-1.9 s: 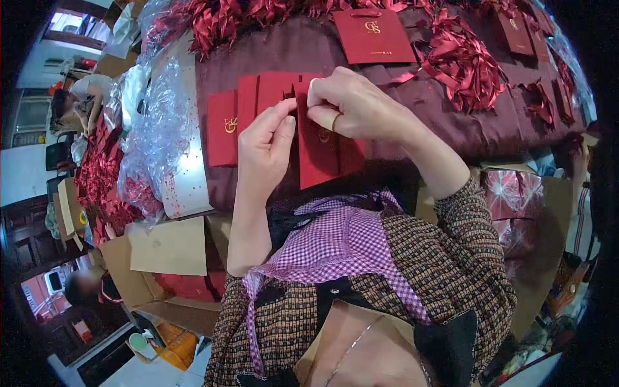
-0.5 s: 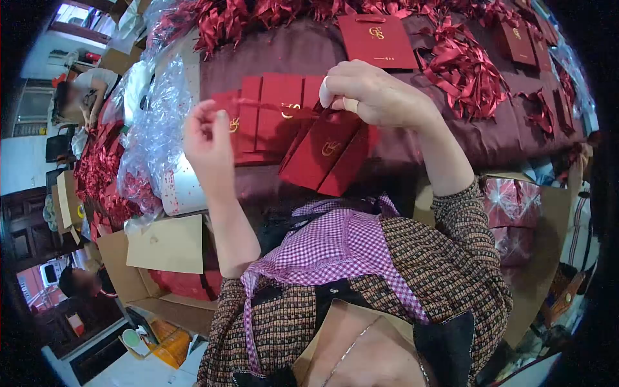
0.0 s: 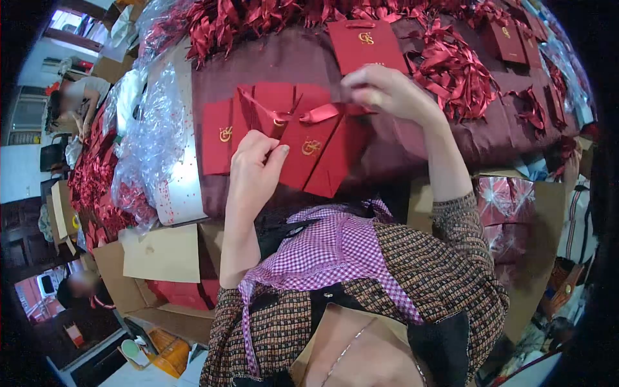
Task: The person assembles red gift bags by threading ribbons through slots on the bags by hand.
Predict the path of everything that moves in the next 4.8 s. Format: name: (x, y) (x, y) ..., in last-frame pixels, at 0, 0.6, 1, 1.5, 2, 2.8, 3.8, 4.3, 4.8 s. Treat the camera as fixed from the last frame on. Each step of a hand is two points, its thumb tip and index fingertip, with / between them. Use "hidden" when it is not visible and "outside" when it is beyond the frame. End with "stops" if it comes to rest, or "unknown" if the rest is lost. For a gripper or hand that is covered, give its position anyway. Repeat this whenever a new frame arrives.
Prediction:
red paper gift bag: (321, 147) (301, 143) (310, 127) (309, 125) (306, 118) (305, 121) (303, 113) (309, 118) (311, 121)
red satin ribbon: (319, 114) (329, 97) (316, 97) (304, 110) (298, 106) (297, 109) (294, 108) (303, 105) (304, 110)
left hand: (285, 150)/(277, 148) (274, 140)/(266, 141) (274, 129)/(268, 132) (273, 138)/(274, 126) (277, 144)/(276, 128) (281, 158)/(277, 140) (286, 154)/(284, 141) (287, 151)/(284, 137) (283, 154)/(280, 141)
right hand: (359, 95)/(349, 81) (392, 94)/(385, 87) (409, 124)/(397, 108) (325, 161)/(320, 151) (303, 153)/(303, 145) (300, 155)/(305, 150) (300, 151)/(303, 143) (307, 150)/(313, 147) (309, 156)/(314, 152)

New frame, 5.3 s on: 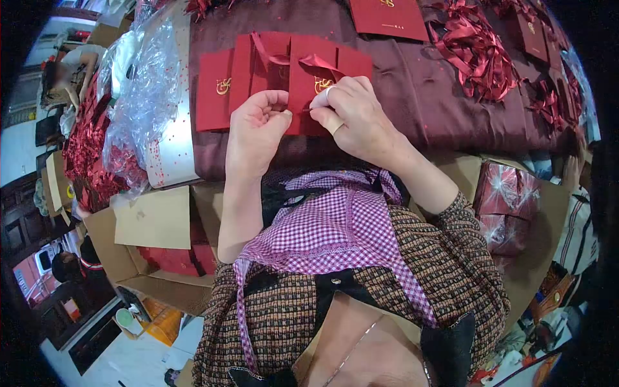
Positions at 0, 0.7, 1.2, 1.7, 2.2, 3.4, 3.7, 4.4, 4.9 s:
red paper gift bag: (325, 77) (327, 67) (327, 67) (337, 103) (344, 170) (329, 109) (315, 106) (311, 111) (310, 110)
red satin ribbon: (318, 64) (318, 65) (323, 57) (321, 72) (296, 134) (263, 68) (242, 73) (240, 80) (245, 79)
red satin ribbon: hidden hidden hidden hidden hidden (443, 54) (372, 81) (448, 71) (431, 66)
left hand: (291, 111)/(289, 94) (295, 113)/(295, 101) (293, 108)/(297, 95) (303, 124)/(303, 114) (265, 113)/(270, 116) (276, 95)/(277, 87) (266, 92)/(269, 88) (269, 102)/(272, 89) (272, 103)/(272, 88)
right hand: (316, 115)/(322, 111) (314, 117)/(319, 108) (322, 103)/(327, 103) (337, 127)/(330, 107) (336, 142)/(342, 133) (439, 61)/(446, 58) (397, 114)/(402, 102) (382, 66)/(389, 54) (338, 78)/(336, 67)

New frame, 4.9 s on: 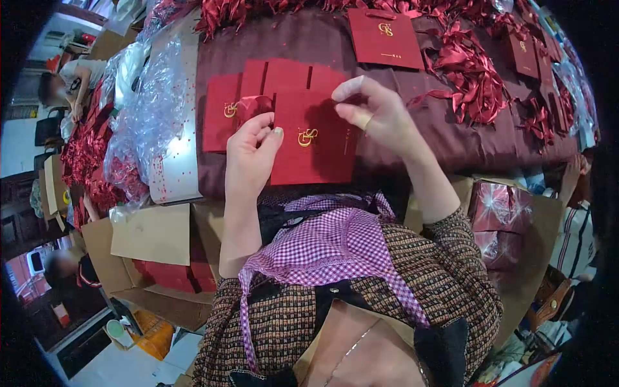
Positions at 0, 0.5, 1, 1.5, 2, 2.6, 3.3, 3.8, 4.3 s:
red paper gift bag: (313, 137) (314, 147) (320, 150) (327, 154) (328, 145) (328, 154) (331, 154) (336, 165) (333, 155)
red satin ribbon: (253, 105) (259, 107) (263, 107) (267, 113) (260, 107) (267, 111) (271, 114) (276, 109) (280, 161)
red satin ribbon: (426, 97) (400, 107) (405, 108) (407, 106) (408, 103) (409, 106) (407, 107) (342, 137) (282, 104)
left hand: (279, 130)/(279, 115) (286, 132)/(281, 117) (292, 135)/(287, 113) (295, 142)/(292, 119) (292, 128)/(288, 106) (294, 137)/(291, 117) (304, 133)/(305, 119) (307, 134)/(306, 128) (229, 110)/(229, 107)
right hand: (340, 109)/(339, 98) (305, 119)/(306, 113) (307, 120)/(308, 110) (312, 122)/(317, 105) (313, 117)/(322, 102) (311, 121)/(318, 106) (321, 122)/(328, 106) (325, 119)/(310, 104) (342, 110)/(338, 104)

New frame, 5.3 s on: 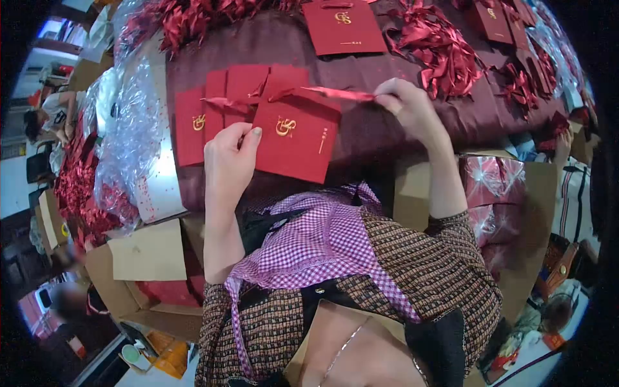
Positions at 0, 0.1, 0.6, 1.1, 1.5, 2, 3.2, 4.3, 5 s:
red paper gift bag: (295, 134) (291, 129) (283, 110) (285, 107) (285, 99) (288, 96) (316, 192) (335, 91) (338, 32)
red satin ribbon: hidden hidden (246, 167) (252, 166) hidden hidden (266, 192) hidden hidden
red satin ribbon: (329, 93) (315, 89) (284, 76) (271, 88) (275, 87) (279, 85) (247, 159) (302, 70) (331, 8)
left hand: (256, 132)/(248, 130) (252, 127)/(247, 127) (244, 134)/(244, 119) (249, 143)/(248, 122) (253, 143)/(251, 126) (260, 142)/(259, 127) (199, 137)/(206, 135) (224, 103)/(232, 91) (200, 130)/(196, 115)
right hand: (380, 99)/(380, 96) (386, 92)/(381, 84) (344, 131)/(336, 121) (279, 143)/(282, 134) (276, 137)/(281, 133) (274, 146)/(275, 135) (299, 167)/(303, 161) (420, 99)/(350, 78) (349, 64)/(339, 27)

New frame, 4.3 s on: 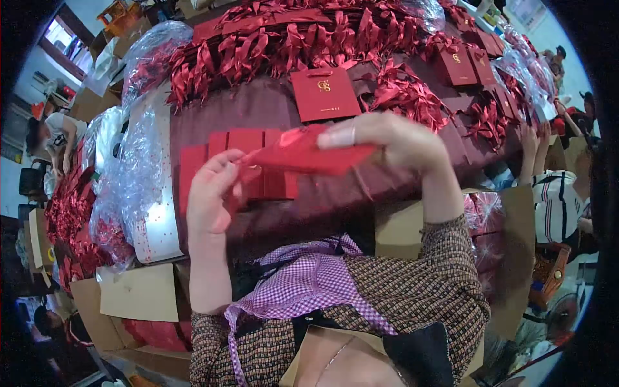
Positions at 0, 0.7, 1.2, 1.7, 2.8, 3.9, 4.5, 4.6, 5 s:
red paper gift bag: (314, 155) (319, 100) stops
red paper gift bag: (253, 166) (253, 166) (253, 166) (253, 166) (256, 163) (266, 184) (267, 193) (267, 194) (273, 202)
red satin ribbon: (290, 138) (314, 78) stops
red satin ribbon: hidden hidden hidden (343, 149) (310, 164) (339, 150) (330, 155) stops
left hand: (228, 161)/(234, 152) (204, 182)/(201, 169) (215, 185)/(211, 175) (222, 182)/(216, 172) (242, 154)/(229, 151) (242, 174)/(234, 162) (249, 181)/(241, 168) (247, 182)/(240, 168) (252, 185)/(249, 171)
right hand: (381, 154)/(325, 144) (328, 129)/(321, 95) (372, 103)/(369, 81) (352, 158)/(345, 142) (324, 164)/(320, 154) (276, 170)/(277, 162) (262, 172)/(264, 166) (262, 173)/(264, 167) (266, 179)/(267, 173)

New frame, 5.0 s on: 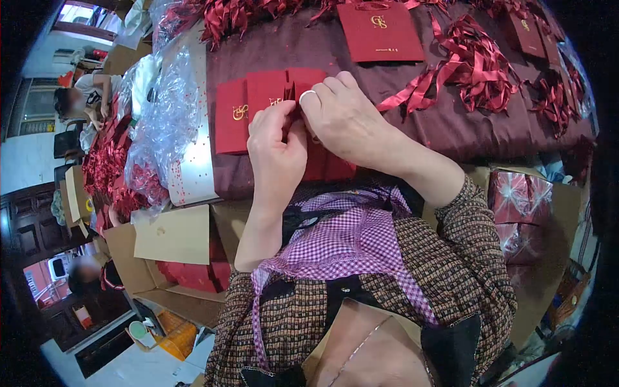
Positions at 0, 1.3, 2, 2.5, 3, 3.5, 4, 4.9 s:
red paper gift bag: (321, 145) (325, 147) (315, 135) (313, 117) (311, 114) (313, 105) (313, 102) (312, 95)
red satin ribbon: (395, 101) (294, 106) (337, 118) (341, 101) (330, 90) (303, 86) (299, 85) (297, 87)
left hand: (297, 124)/(294, 107) (237, 107)/(243, 104) (276, 135)/(270, 135) (272, 121)/(266, 126) (273, 116)/(268, 118) (282, 129)/(281, 110) (287, 132)/(285, 114) (286, 137)/(284, 123)
right hand: (314, 117)/(315, 110) (334, 99)/(328, 98) (366, 116)/(362, 97) (408, 121)/(395, 109) (372, 121)/(375, 104) (318, 128)/(316, 119) (308, 128)/(311, 121) (302, 139)/(303, 128)

